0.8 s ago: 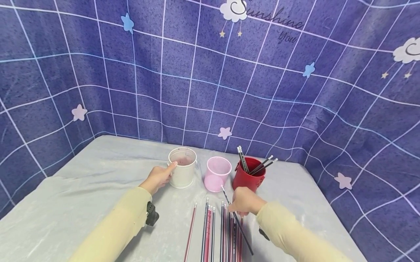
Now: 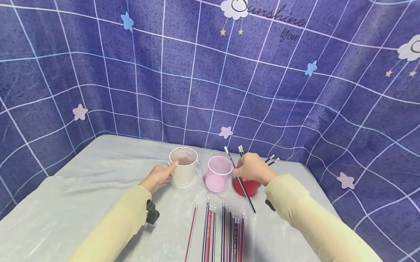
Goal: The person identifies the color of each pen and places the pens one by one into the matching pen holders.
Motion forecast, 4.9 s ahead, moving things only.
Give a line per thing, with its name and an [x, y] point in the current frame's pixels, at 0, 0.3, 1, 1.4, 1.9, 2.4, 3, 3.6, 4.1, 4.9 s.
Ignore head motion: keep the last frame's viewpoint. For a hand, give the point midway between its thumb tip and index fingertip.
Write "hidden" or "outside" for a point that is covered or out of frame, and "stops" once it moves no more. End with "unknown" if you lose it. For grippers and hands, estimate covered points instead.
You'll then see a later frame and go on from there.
dark blue pencil with white eraser: [240, 179] [237, 162] [233, 147] [231, 150] [230, 157] [232, 160] [231, 162] [231, 163] [225, 172] [225, 172]
right hand: [232, 175] [232, 160] [230, 146] [227, 151] [226, 159] [228, 164] [225, 167] [226, 168] [222, 184] [216, 219]

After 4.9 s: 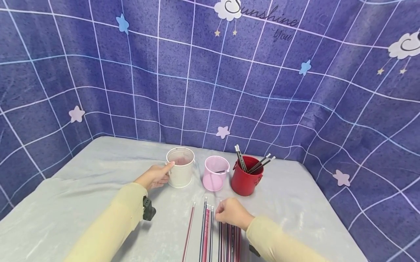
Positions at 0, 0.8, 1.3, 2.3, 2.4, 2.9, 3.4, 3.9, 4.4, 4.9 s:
dark blue pencil with white eraser: [220, 236] [220, 236] [220, 236] [217, 231] [217, 231] [217, 229] [222, 221] [228, 196] [227, 163] [231, 153]
right hand: [213, 218] [217, 232] [221, 232] [216, 228] [215, 227] [214, 225] [216, 216] [222, 193] [224, 163] [226, 154]

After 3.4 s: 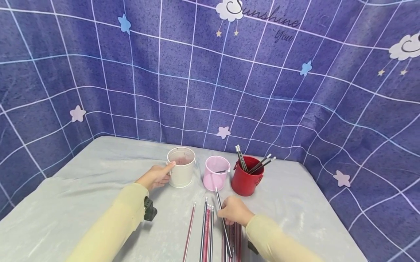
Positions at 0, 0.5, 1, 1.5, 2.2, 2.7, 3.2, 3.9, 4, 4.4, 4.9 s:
dark blue pencil with white eraser: [223, 221] [229, 195] [228, 163] [231, 153] [234, 150] [230, 159] [228, 168] stops
right hand: [217, 216] [223, 193] [225, 163] [227, 154] [230, 151] [224, 164] [222, 171] [225, 176] [227, 180] [224, 197] [227, 216]

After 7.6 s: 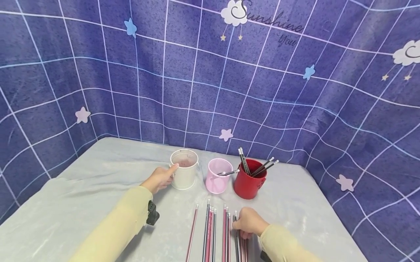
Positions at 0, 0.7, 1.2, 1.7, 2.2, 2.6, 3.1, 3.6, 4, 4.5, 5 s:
dark blue pencil with white eraser: [237, 237] [242, 225] [246, 210] [249, 181] [244, 153] [240, 146] [237, 150] [235, 157] [232, 163] [233, 166] [232, 169]
right hand: [233, 229] [235, 208] [239, 189] [245, 163] [247, 147] [242, 145] [239, 150] [236, 156] [231, 163] [231, 166] [229, 169]

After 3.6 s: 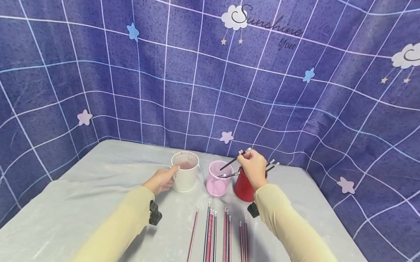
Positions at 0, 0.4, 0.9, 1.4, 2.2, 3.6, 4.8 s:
dark blue pencil with white eraser: [236, 159] [232, 165] [234, 168] [233, 171] [231, 175] stops
right hand: [237, 158] [232, 165] [232, 168] [230, 170] [237, 177] [226, 238] [225, 235]

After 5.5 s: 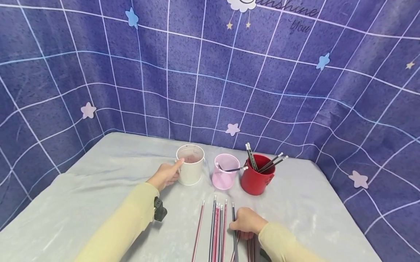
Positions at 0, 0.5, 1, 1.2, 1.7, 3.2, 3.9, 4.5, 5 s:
dark blue pencil with white eraser: [235, 232] [237, 224] [242, 214] [244, 213] [246, 201] [256, 122] [256, 133] [242, 146] [240, 153]
right hand: [231, 229] [232, 216] [236, 206] [238, 203] [241, 191] [249, 124] [250, 133] [238, 145] [234, 156]

